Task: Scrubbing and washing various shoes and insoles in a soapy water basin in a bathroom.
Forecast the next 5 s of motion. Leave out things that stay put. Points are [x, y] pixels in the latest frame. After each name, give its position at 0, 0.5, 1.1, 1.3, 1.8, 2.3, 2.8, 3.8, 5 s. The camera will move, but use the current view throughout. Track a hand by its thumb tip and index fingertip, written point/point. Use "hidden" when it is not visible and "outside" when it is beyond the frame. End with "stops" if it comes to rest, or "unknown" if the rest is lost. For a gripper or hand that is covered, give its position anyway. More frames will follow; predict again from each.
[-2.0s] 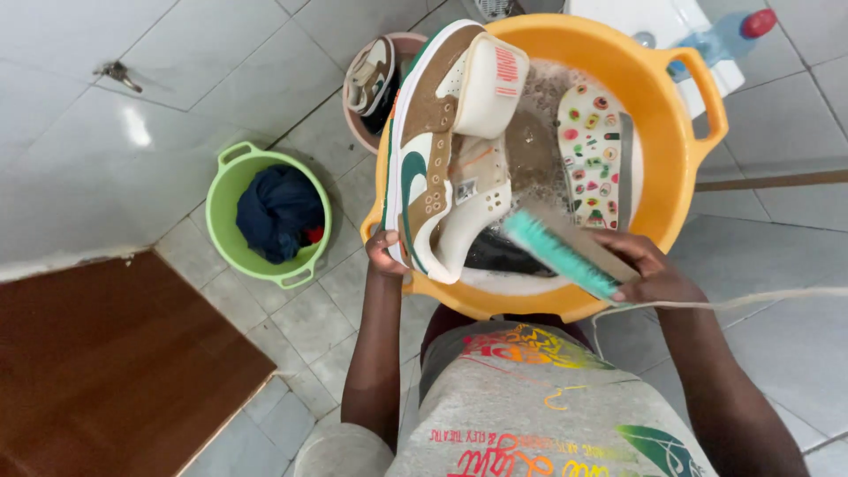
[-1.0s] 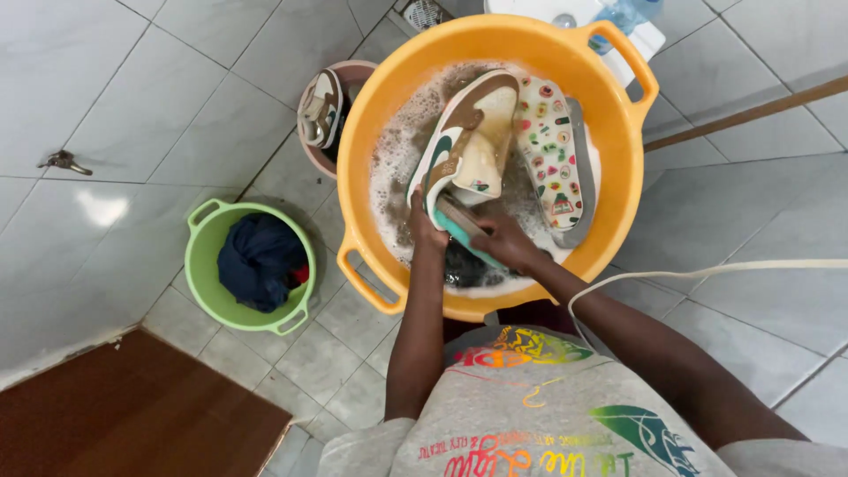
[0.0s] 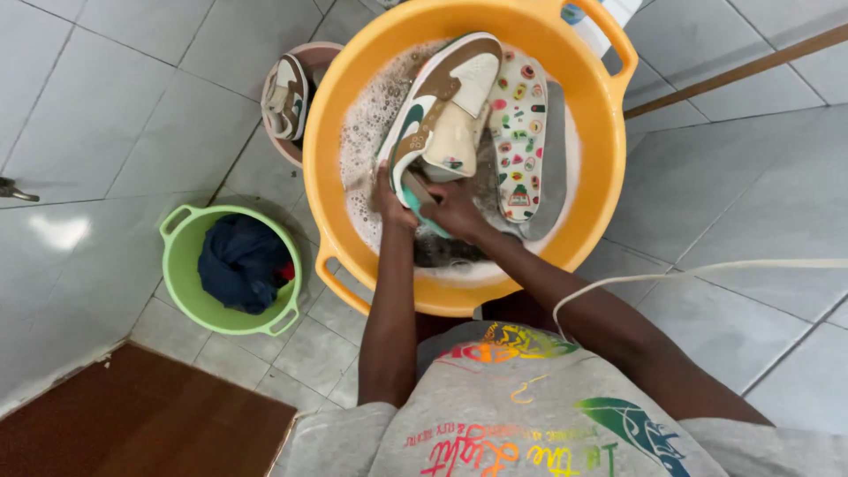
brown, white and green sneaker: [444, 114] [447, 115] [444, 131] [435, 118] [428, 113] [440, 108] [451, 116] [440, 148] [435, 182]
scrub brush with teal bristles: [424, 203] [427, 216] [418, 197] [446, 192] [439, 182] [431, 197] [435, 196] [474, 196] [435, 88]
left hand: [385, 168]/[405, 163] [386, 167]/[401, 160] [371, 161]/[391, 155] [368, 164]/[383, 161] [370, 153]/[389, 148] [383, 148]/[409, 144] [390, 155]/[413, 144] [427, 164]/[431, 158] [438, 185]/[412, 161]
right hand: [427, 220]/[424, 206] [431, 227]/[424, 206] [431, 233]/[414, 192] [461, 223]/[457, 198] [449, 207]/[443, 186] [442, 218]/[442, 201] [437, 218]/[442, 193] [487, 210]/[475, 190] [441, 120]/[442, 110]

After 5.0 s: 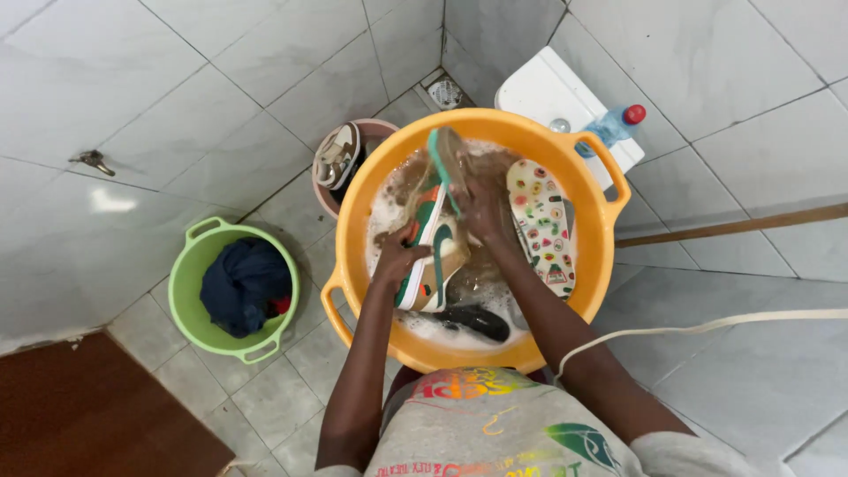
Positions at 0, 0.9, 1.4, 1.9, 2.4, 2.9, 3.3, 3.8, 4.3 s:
brown, white and green sneaker: [431, 245] [441, 225] [427, 223] [430, 190] [422, 192] [405, 206] [411, 208] [401, 193] [427, 233]
scrub brush with teal bristles: [450, 170] [467, 212] [474, 233] [485, 252] [482, 261] [488, 259] [493, 253] [422, 195] [430, 149]
left hand: [432, 248]/[417, 222] [429, 248]/[426, 242] [422, 257]/[417, 239] [414, 255]/[385, 217] [405, 254]/[370, 212] [386, 247]/[382, 213] [389, 250]/[402, 221] [417, 233]/[392, 202] [415, 264]/[407, 229]
right hand: [449, 195]/[452, 188] [484, 247]/[488, 245] [473, 235]/[488, 222] [484, 254]/[494, 233] [485, 265]/[491, 239] [492, 263]/[496, 240] [495, 263]/[508, 230] [417, 229]/[430, 184] [429, 182]/[438, 140]

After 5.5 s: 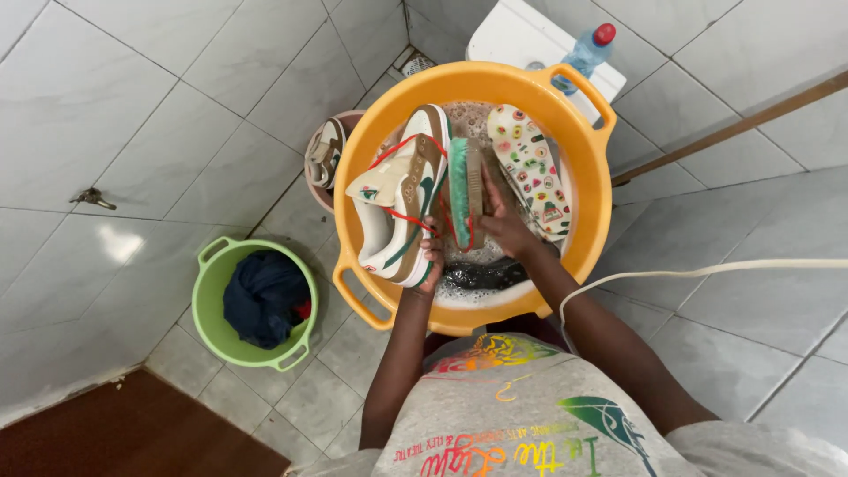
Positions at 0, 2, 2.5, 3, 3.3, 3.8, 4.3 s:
brown, white and green sneaker: [404, 196] [410, 228] [400, 224] [409, 218] [409, 219] [419, 218] [410, 211]
scrub brush with teal bristles: [465, 192] [460, 236] [460, 236] [460, 236] [460, 236] [460, 236] hidden
red shoelace: [413, 179] hidden hidden [620, 89] [446, 186] [456, 171] [526, 162]
left hand: [403, 233]/[422, 216] [384, 249]/[423, 230] [385, 244]/[415, 222] [393, 235]/[419, 214] [388, 248]/[424, 221] [390, 246]/[420, 229] [396, 238]/[425, 223]

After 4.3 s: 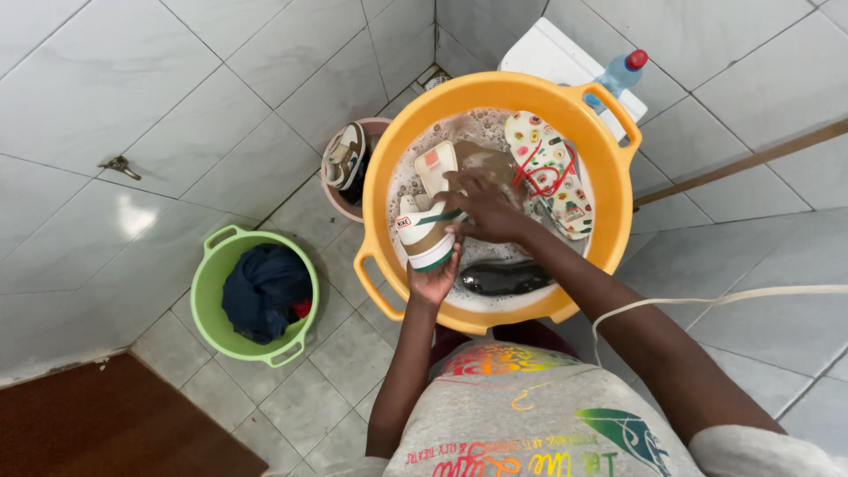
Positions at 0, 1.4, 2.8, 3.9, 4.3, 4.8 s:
brown, white and green sneaker: [432, 212] [459, 205] [457, 204] [489, 192] [485, 208] [480, 223]
scrub brush with teal bristles: hidden [527, 208] [498, 194] hidden hidden hidden
left hand: [415, 237]/[446, 225] [466, 220]/[462, 206] [472, 246]/[471, 241] [476, 232]/[472, 206] [422, 192]/[447, 181] [443, 187]/[463, 179]
right hand: [452, 227]/[442, 194] [523, 211]/[526, 188] [493, 201]/[506, 156] [487, 204]/[517, 141] [487, 243]/[497, 163] [479, 259]/[481, 182]

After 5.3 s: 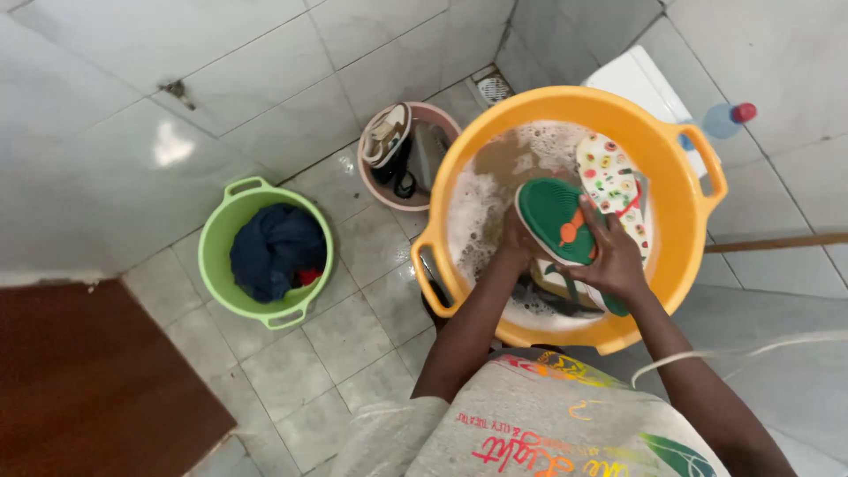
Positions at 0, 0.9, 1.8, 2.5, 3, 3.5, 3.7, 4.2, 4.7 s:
brown, white and green sneaker: [563, 238] [623, 184] [605, 193] [489, 82] [429, 196] [428, 148] [411, 145] stops
scrub brush with teal bristles: hidden hidden hidden [595, 213] [595, 213] [595, 213] [595, 213] [573, 193] [543, 207]
left hand: [535, 197]/[555, 180] [597, 263]/[589, 235] [551, 201]/[568, 198] [465, 131]/[443, 106] [432, 201]/[410, 176] [400, 158]/[381, 159] [377, 214]/[360, 219] [378, 322]/[369, 330] [416, 226]/[402, 214]
right hand: [562, 273]/[586, 196] [625, 190]/[709, 130] [631, 183]/[681, 166] [619, 192]/[671, 144] [594, 239]/[622, 200] [598, 255]/[624, 221] [604, 258]/[624, 228] [569, 233]/[585, 205] [554, 235]/[547, 229]

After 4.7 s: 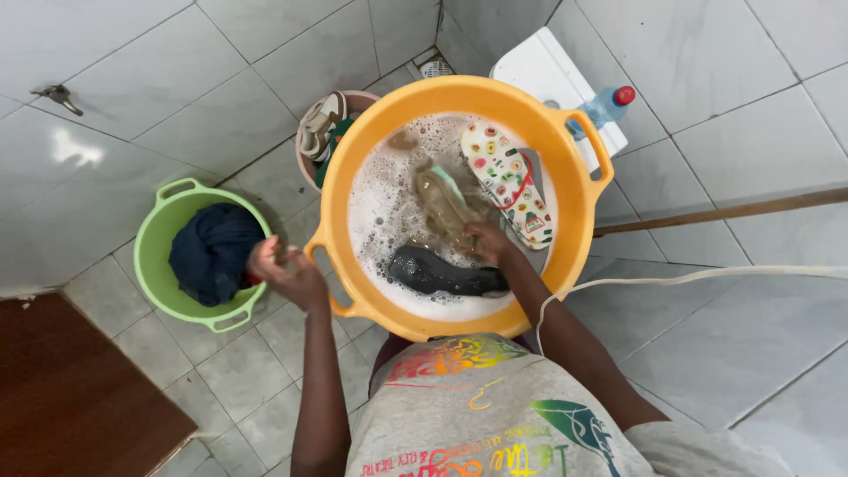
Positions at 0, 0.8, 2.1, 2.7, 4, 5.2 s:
scrub brush with teal bristles: [448, 205] [501, 202] [456, 218] [408, 222] [428, 236] [410, 258]
black insole: [447, 274] [438, 222] [375, 199] [380, 178] [409, 175] [427, 197]
blue plastic bottle with red cap: [599, 111] [599, 111] [599, 111] [599, 111] [599, 111] [602, 91]
left hand: [298, 249]/[281, 239] [417, 238]/[426, 227] [360, 195]/[393, 172] [373, 189]/[415, 177] [392, 210]/[430, 200] [384, 251]/[407, 233]
right hand: [461, 231]/[459, 224] [522, 232]/[514, 206] [458, 232]/[461, 205] [416, 248]/[429, 205] [457, 220]/[433, 225] [591, 102]/[614, 79]

